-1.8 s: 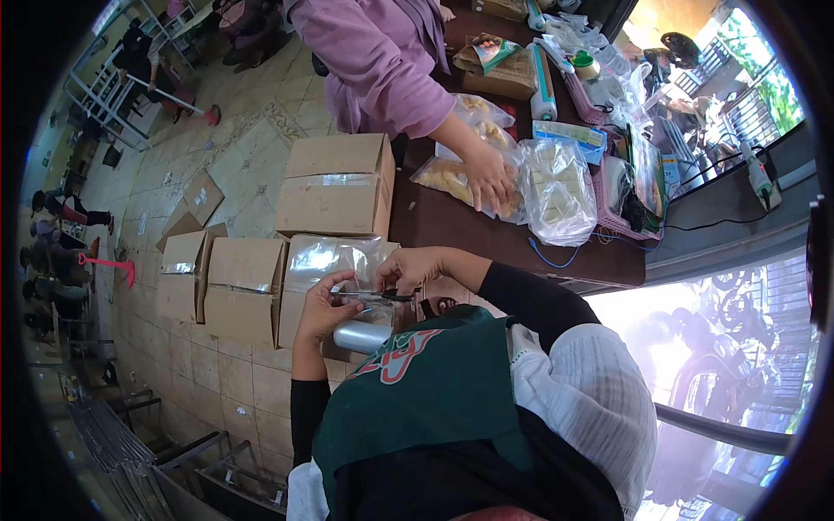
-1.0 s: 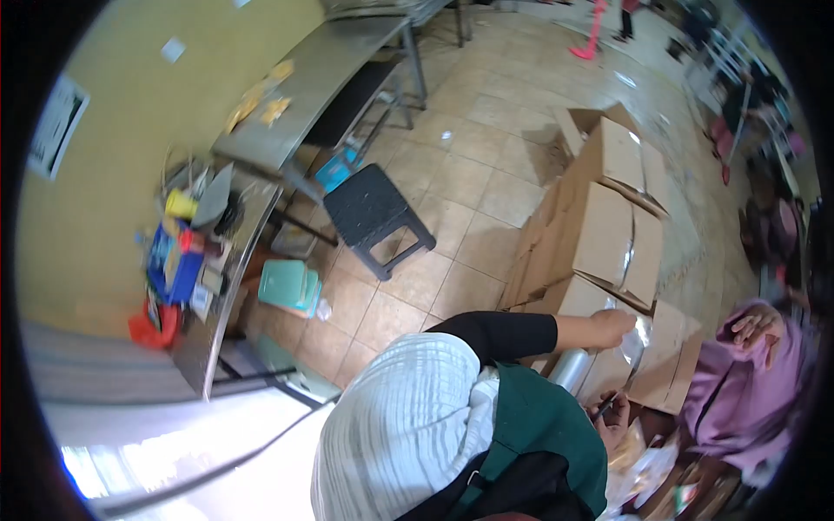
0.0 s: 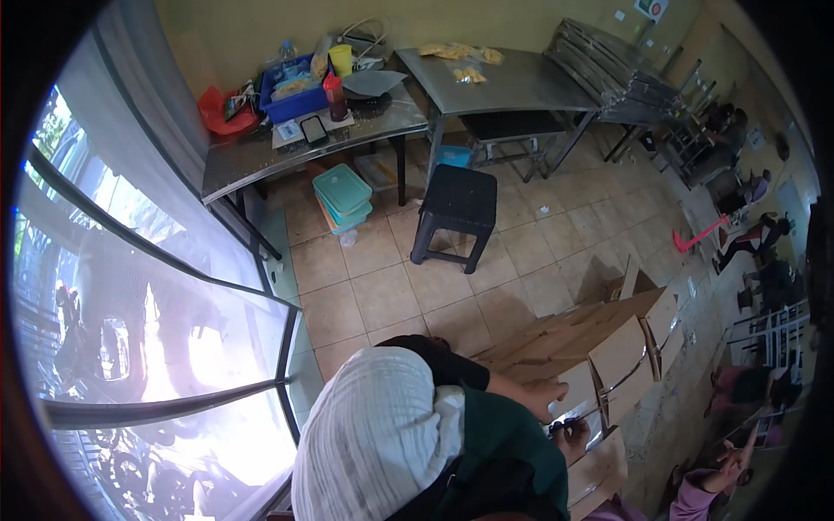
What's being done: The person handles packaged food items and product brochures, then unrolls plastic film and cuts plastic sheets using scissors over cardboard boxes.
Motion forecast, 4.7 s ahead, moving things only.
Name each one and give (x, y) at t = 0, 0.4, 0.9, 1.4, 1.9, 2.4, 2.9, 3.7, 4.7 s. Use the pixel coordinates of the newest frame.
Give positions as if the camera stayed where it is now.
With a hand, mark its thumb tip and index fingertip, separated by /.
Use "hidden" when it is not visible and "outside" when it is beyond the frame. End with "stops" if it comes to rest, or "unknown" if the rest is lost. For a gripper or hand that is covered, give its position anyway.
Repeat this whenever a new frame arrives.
black-handled scissors: (564, 426) (552, 399) (359, 217) (246, 150) (247, 131) (247, 130) (241, 135) hidden (419, 376)
roll of clear plastic film: (526, 401) (511, 385) (322, 204) (228, 169) (237, 144) (240, 142) (235, 147) hidden (403, 343)
clear bags of yellow food: (294, 83) (294, 83) (294, 83) (294, 83) (289, 79) (306, 69) (289, 67) (329, 141) outside
left hand: (549, 418)/(557, 400) (526, 376)/(531, 387) (331, 187)/(349, 192) (224, 156)/(237, 156) (228, 136)/(238, 138) (232, 133)/(239, 137) (226, 140)/(234, 141) (278, 129)/(289, 138) (435, 336)/(431, 359)
right hand: (558, 426)/(577, 418) (550, 402)/(569, 393) (357, 222)/(358, 211) (284, 110)/(277, 97) (296, 64)/(297, 65) (321, 47)/(326, 49) (294, 46)/(296, 48) (318, 119)/(321, 125) outside

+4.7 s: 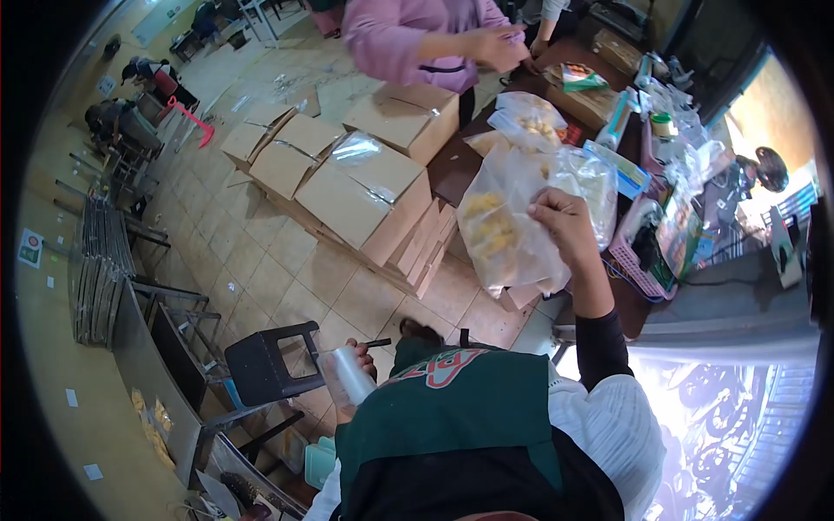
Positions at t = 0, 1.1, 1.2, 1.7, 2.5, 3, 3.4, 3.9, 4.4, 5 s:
black-handled scissors: (369, 344) (346, 186) (347, 189) (332, 209) (328, 208) (341, 198) (356, 184) (357, 185) (317, 202) (299, 225)
roll of clear plastic film: (349, 375) (326, 217) (328, 219) (319, 241) (316, 241) (312, 229) (321, 208) (317, 207) (296, 239) (292, 262)
clear bags of yellow food: (506, 228) (464, 155) (463, 154) (473, 149) stops
cut clear plastic sheet: (358, 152) (358, 152) (358, 152) (346, 149) (380, 158) (375, 150) (377, 150) (379, 149) (388, 146) (384, 155)
left hand: (324, 355)/(348, 344) (301, 203)/(327, 195) (303, 206)/(328, 197) (296, 231)/(318, 221) (293, 228)/(313, 220) (293, 219)/(315, 207) (303, 198)/(329, 187) (300, 198)/(326, 189) (278, 224)/(297, 213) (264, 256)/(283, 241)
right hand: (530, 212)/(539, 218) (489, 129)/(488, 122) (487, 122)/(485, 112) (350, 149)/(359, 125) (394, 153)/(390, 141) (392, 160)/(395, 142) (411, 178)/(407, 166) (411, 176)/(409, 166) (421, 142)/(422, 135) (407, 147)/(405, 145)

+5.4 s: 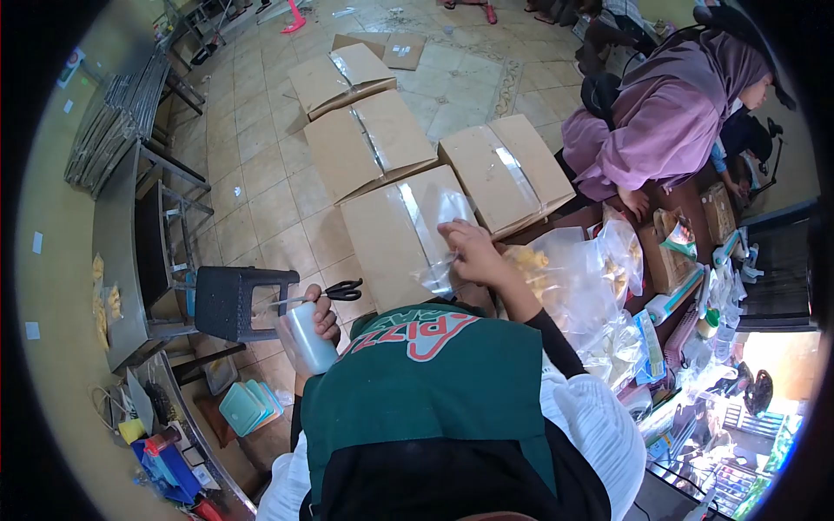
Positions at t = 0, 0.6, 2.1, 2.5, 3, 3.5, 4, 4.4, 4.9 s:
black-handled scissors: (335, 292) (336, 285) (400, 270) (437, 260) (417, 275) (482, 233) (474, 219) (513, 262) (483, 290)
roll of clear plastic film: (310, 337) (308, 329) (364, 303) (377, 270) (386, 266) (401, 290) (396, 284) stops
cut clear plastic sheet: (446, 232) (450, 218) (448, 210) stops
left hand: (282, 316)/(309, 300) (281, 304)/(311, 290) (358, 265)/(400, 262) (380, 237)/(358, 223) (387, 234)/(372, 233) (389, 276)/(389, 258) (418, 255)/(429, 239) (433, 239)/(446, 234) (398, 180)/(449, 226)
right hand: (462, 256)/(456, 247) (473, 210)/(474, 193) (409, 299)/(396, 269) (416, 285)/(423, 250) (414, 281)/(422, 257) (462, 250)/(474, 231) (461, 236)/(467, 213) (510, 279)/(511, 250) (496, 308)/(485, 287)

